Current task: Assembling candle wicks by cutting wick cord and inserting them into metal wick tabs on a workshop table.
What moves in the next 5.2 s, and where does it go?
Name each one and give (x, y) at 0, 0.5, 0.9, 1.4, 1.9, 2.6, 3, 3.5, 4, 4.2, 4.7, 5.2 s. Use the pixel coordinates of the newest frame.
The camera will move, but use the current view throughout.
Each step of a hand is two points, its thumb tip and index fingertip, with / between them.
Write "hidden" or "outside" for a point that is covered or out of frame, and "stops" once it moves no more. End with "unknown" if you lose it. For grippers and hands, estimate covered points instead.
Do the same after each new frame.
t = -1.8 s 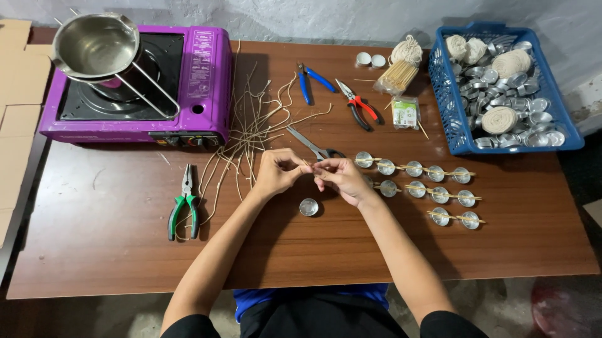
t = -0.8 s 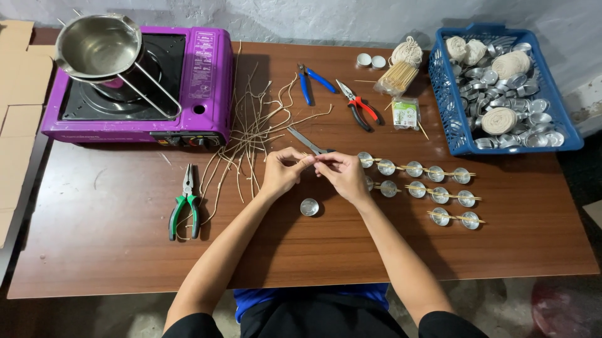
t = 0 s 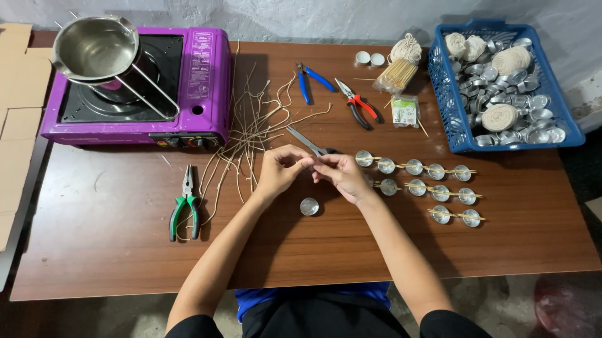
toothpick pair clamping a wick: (313, 161) (313, 158) (312, 154) (315, 156) (315, 156) (317, 159) (314, 160) (313, 182) (312, 198) (312, 203) stops
left hand: (314, 160)/(310, 159) (312, 152)/(310, 152) (306, 145)/(303, 146) (314, 152)/(311, 151) (314, 153)/(310, 153) (315, 156)/(311, 156) (306, 163)/(304, 156) (301, 184)/(303, 180) (303, 202)/(303, 198) (302, 207)/(300, 202) (298, 210)/(298, 202) (297, 211)/(297, 202)
right hand: (314, 166)/(311, 161) (317, 159)/(310, 157) (314, 160)/(315, 156) (315, 158)/(316, 154) (317, 159)/(317, 161) (318, 158)/(319, 159) (320, 160)/(321, 158) (322, 183)/(318, 183) (320, 200)/(317, 201) (320, 204)/(318, 205) stops

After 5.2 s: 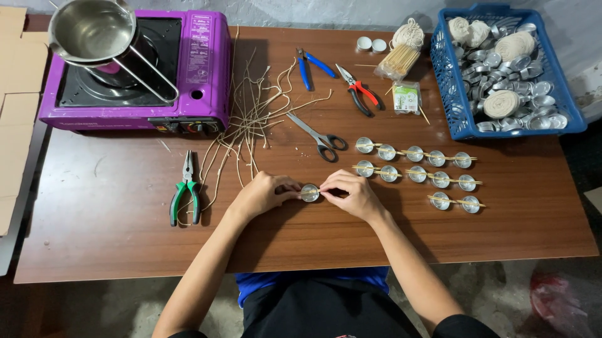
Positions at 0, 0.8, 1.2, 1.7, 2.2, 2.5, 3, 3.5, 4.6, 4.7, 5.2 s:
small aluminium tealight cup: (309, 193) (309, 193) (311, 192) (372, 195) (424, 198) stops
toothpick pair clamping a wick: (310, 192) (310, 191) (310, 191) (370, 194) (423, 198) (417, 196) (416, 197) (421, 194) stops
left hand: (298, 197)/(298, 188) (298, 210)/(297, 184) (299, 214)/(298, 185) (300, 208)/(299, 186) (317, 189)/(308, 179) (319, 185)/(310, 178) (319, 188)/(310, 179) (319, 187)/(310, 178) (318, 177)/(309, 175) (318, 177)/(309, 175) (313, 174)/(309, 171)
right hand: (322, 192)/(321, 192) (312, 203)/(311, 178) (312, 201)/(312, 184) (371, 205)/(371, 186) (420, 209)/(425, 190) (417, 207)/(421, 188) (415, 209)/(421, 189) (442, 188)/(449, 173) (469, 72)/(468, 71) (470, 72)/(470, 71) (425, 96)/(427, 95)

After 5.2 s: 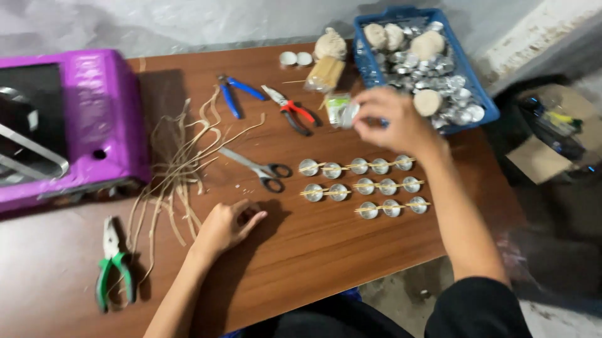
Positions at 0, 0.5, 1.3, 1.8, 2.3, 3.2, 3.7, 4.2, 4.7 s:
small aluminium tealight cup: (350, 115) (233, 243) (217, 263) stops
black-handled scissors: (259, 170) (259, 170) (259, 170) (261, 172) (260, 172) (252, 149) (252, 158) (227, 198) (228, 195)
long waxed wick cord: (234, 136) (234, 136) (234, 136) (237, 145) (236, 148) (233, 157) (234, 157) (240, 156) (242, 154)
left hand: (262, 217)/(258, 214) (225, 219)/(218, 209) (209, 183)/(204, 179) (201, 179)/(199, 177) (200, 180)/(204, 176) (204, 177)/(203, 175) (203, 179)/(204, 176) (205, 180)/(194, 176) (212, 184)/(200, 173)
right hand: (355, 123)/(357, 122) (268, 222)/(261, 213) (284, 194)/(272, 185) (276, 183)/(270, 167) (276, 185)/(267, 158) (271, 138)/(248, 162) (270, 152)/(251, 169) (231, 212)/(229, 210) (232, 215)/(231, 207)

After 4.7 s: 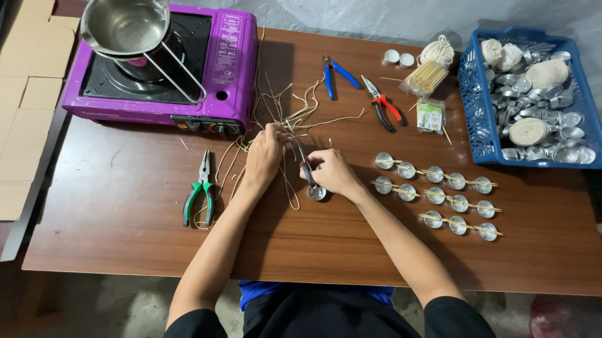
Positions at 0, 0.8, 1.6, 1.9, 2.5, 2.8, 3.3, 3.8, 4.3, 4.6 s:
black-handled scissors: (303, 155) (306, 157) (308, 153) (328, 159) (342, 169) stops
long waxed wick cord: (325, 122) (329, 120) (332, 120) (332, 114) (332, 114) (332, 114) (332, 114) (310, 122) (327, 107) (332, 108)
left hand: (288, 143)/(283, 130) (294, 139)/(285, 131) (297, 138)/(286, 130) (301, 167)/(293, 138) (277, 154)/(280, 148) (302, 144)/(297, 136) (301, 136)/(289, 134) (291, 140)/(287, 138) (291, 140)/(286, 141) (288, 130)/(283, 128)
right hand: (300, 175)/(301, 168) (300, 169)/(301, 170) (311, 173)/(316, 174) (338, 178)/(335, 174) (355, 192)/(353, 178) (348, 192)/(353, 180) (336, 175)/(351, 157) (325, 114)/(325, 110) (347, 84)/(345, 80) (352, 81)/(350, 81)

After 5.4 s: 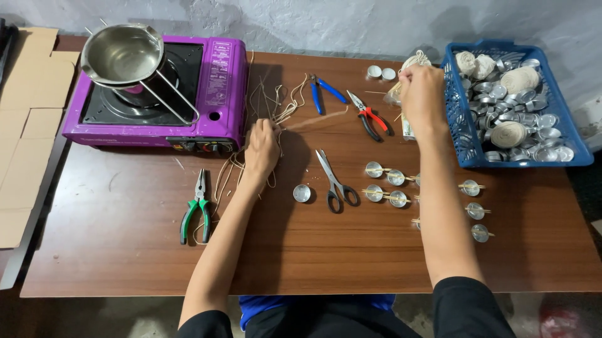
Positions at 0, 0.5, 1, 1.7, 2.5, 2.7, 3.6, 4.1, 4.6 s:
short piece of wick: hidden (268, 150) (296, 150) stops
loose wooden toothpicks: (432, 143) (432, 143) (432, 143) (432, 143) (432, 143) (432, 141) (425, 143) (433, 160) (432, 157)
left hand: (281, 133)/(274, 133) (265, 153)/(263, 152) (287, 151)/(292, 145) (291, 153)/(290, 143) (299, 166)/(296, 160) (297, 171)/(293, 166) stops
right hand: (400, 80)/(398, 79) (294, 97)/(292, 97) (337, 98)/(339, 90) (368, 133)/(370, 124) (382, 145)/(381, 142) (431, 150)/(437, 145) (427, 138)/(425, 136) stops

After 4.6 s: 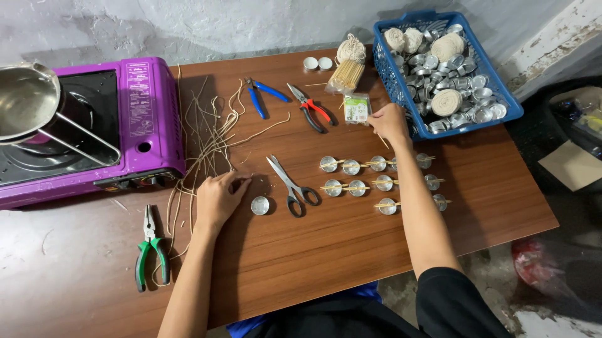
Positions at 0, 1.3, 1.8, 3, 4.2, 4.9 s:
small toothpick packet with green label: (356, 109) (356, 109) (356, 109) (356, 96) (352, 105) (355, 109)
right hand: (368, 120)/(368, 119) (388, 142)/(394, 137) (382, 133)/(380, 136) (358, 105)/(362, 109) (345, 105)/(366, 93) (377, 138)/(377, 138)

